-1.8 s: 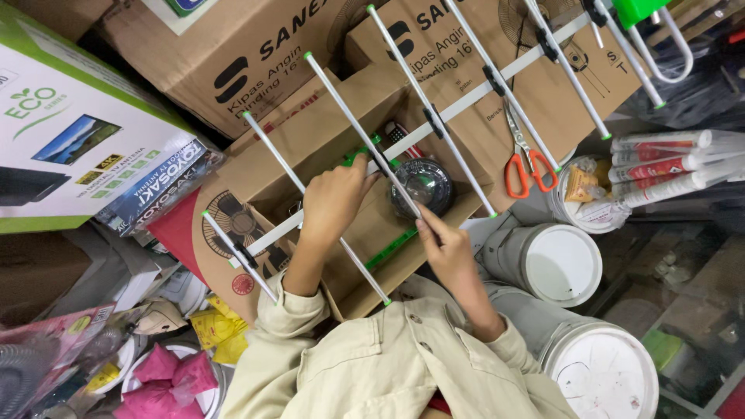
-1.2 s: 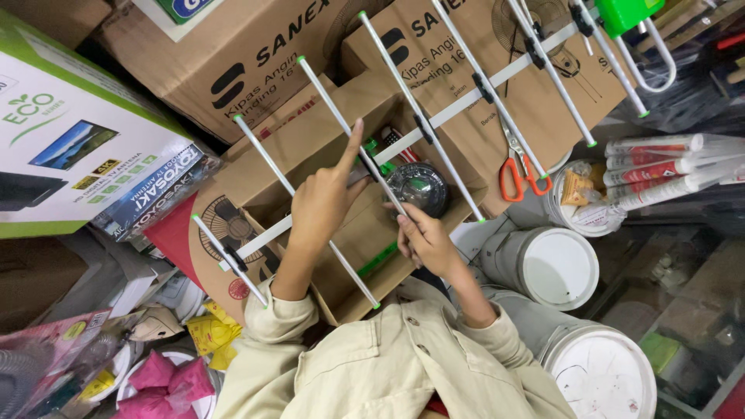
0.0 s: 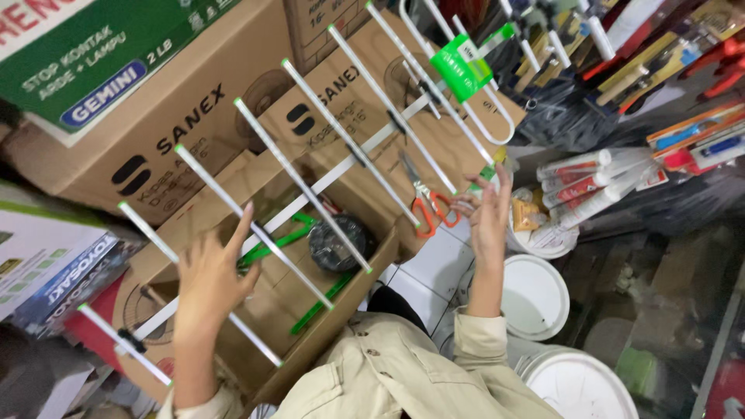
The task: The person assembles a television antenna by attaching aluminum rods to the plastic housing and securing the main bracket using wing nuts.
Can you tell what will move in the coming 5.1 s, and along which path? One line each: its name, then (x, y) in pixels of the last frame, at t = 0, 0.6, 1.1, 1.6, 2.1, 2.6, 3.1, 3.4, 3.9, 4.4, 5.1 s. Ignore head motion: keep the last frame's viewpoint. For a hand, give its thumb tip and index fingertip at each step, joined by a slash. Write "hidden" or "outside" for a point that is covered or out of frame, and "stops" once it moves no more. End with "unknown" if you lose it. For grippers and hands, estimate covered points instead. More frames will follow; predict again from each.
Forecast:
aluminum TV antenna with green housing: (320, 186) (395, 104) (358, 145) (320, 202) (314, 210) (309, 226) (339, 212) (343, 210) (351, 216) (402, 211) (296, 279)
left hand: (261, 263)/(248, 204) (407, 145)/(386, 83) (340, 171)/(344, 140) (291, 234)/(304, 199) (272, 245)/(296, 208) (271, 277)/(280, 231) (376, 231)/(362, 155) (375, 239)/(373, 178) (394, 246)/(394, 184) (446, 243)/(450, 170) (320, 312)/(304, 246)
right hand: (492, 185)/(494, 165) (506, 154)/(493, 145) (465, 176)/(465, 168) (414, 223)/(422, 194) (420, 237)/(417, 203) (407, 246)/(401, 219) (422, 232)/(411, 219) (422, 175)/(409, 166) (437, 171)/(424, 165) (479, 162)/(484, 142) (340, 233)/(337, 213)

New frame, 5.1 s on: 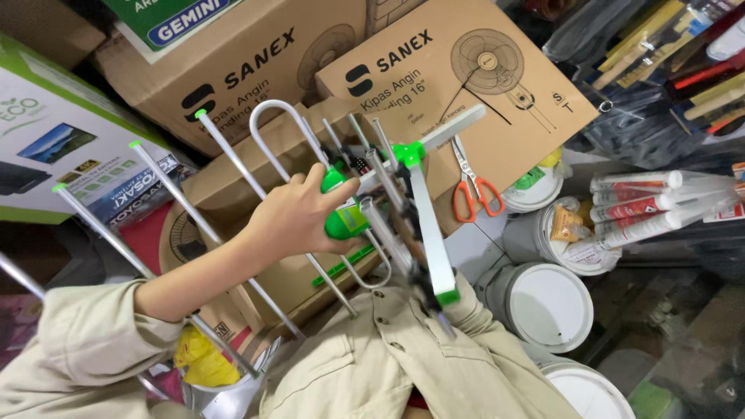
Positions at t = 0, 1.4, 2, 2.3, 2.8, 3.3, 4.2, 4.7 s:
aluminum TV antenna with green housing: (338, 215) (289, 236) (275, 243) (235, 272) (236, 300) (229, 305) (201, 314) (204, 314)
left hand: (357, 248)/(354, 182) (321, 103)/(327, 112) (379, 155)/(373, 175) (341, 177)/(341, 201) (328, 248)/(336, 243) (320, 256)/(326, 249) (294, 269)/(300, 255) (297, 267)/(303, 258)
right hand: (386, 183)/(386, 164) (344, 190)/(356, 159) (352, 185)/(359, 182) (320, 213)/(327, 206) (330, 233)/(317, 209) (345, 222)/(326, 195) (309, 225)/(295, 217) (344, 205)/(332, 199)

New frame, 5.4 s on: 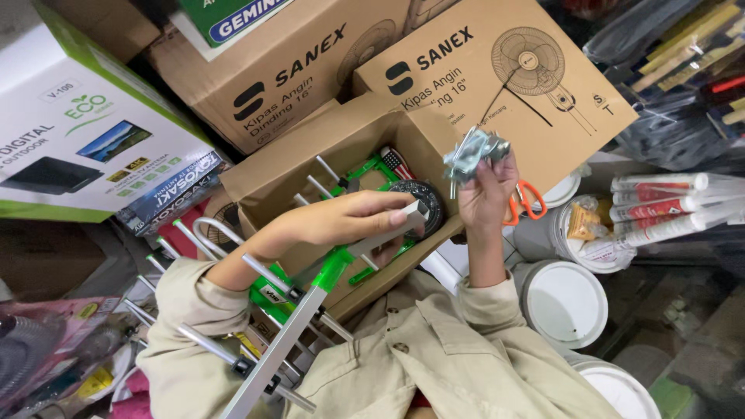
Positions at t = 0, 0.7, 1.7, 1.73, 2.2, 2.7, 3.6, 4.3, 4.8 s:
aluminum TV antenna with green housing: (277, 296) (295, 292) (299, 292) (299, 293) (294, 291) (297, 287) stops
metal U-bolt mounting bracket: (475, 155) (469, 183) (448, 186) (448, 186) (422, 202) (417, 204) (395, 221) (404, 218) (403, 217)
left hand: (406, 217)/(418, 236) (413, 206)/(416, 233) (415, 207)/(415, 241) (413, 206)/(414, 241) (397, 220)/(400, 219) (400, 229)/(416, 209) (380, 248)/(398, 223) (395, 226)/(411, 209) (402, 227)/(410, 215)
right hand: (481, 161)/(494, 144) (482, 193)/(500, 196) (450, 186)/(486, 199) (450, 186)/(484, 199) (436, 213)/(459, 198) (426, 223)/(443, 208) (418, 236)/(442, 213) (425, 232)/(456, 208) (437, 240)/(447, 217)

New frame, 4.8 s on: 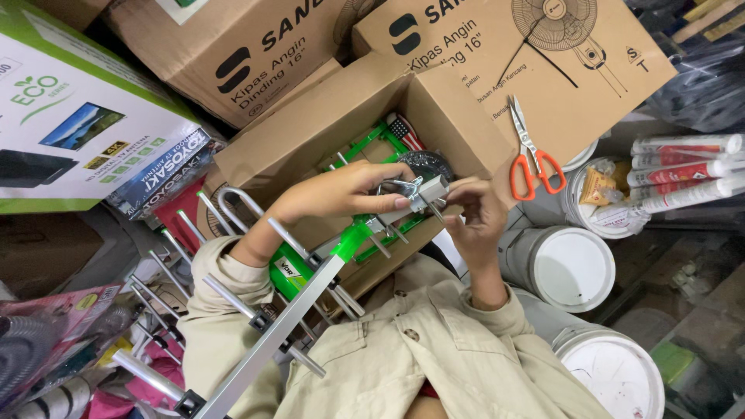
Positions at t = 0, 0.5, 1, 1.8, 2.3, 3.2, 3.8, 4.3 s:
right hand: (443, 217)/(455, 190) (447, 196)/(423, 196) (422, 204)/(424, 191) (436, 209)/(411, 211) (441, 205)/(421, 209) (421, 211)/(436, 198) (415, 208)/(433, 196) (418, 220)/(434, 191)

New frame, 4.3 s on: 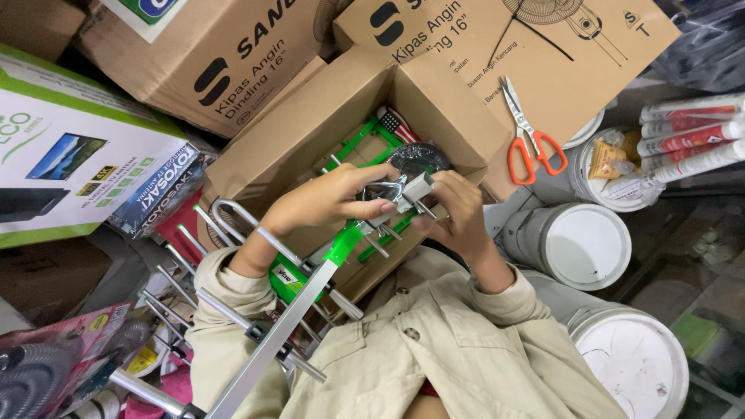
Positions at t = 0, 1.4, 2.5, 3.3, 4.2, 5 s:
right hand: (407, 221)/(422, 189) (428, 199)/(405, 205) (409, 215)/(422, 186) (423, 199)/(423, 213) (405, 219)/(416, 196) (431, 194)/(408, 209)

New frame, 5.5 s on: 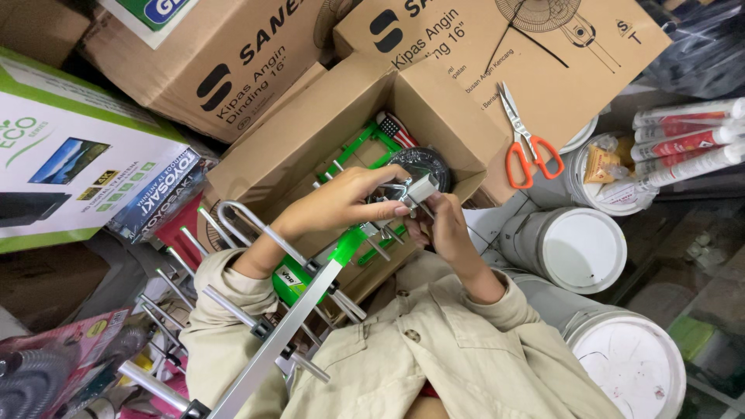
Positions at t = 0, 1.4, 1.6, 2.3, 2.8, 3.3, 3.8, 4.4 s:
right hand: (435, 189)/(409, 218) (402, 216)/(435, 193) (404, 205)/(440, 199) (408, 217)/(430, 197) (424, 227)/(435, 203) (382, 241)/(395, 218) stops

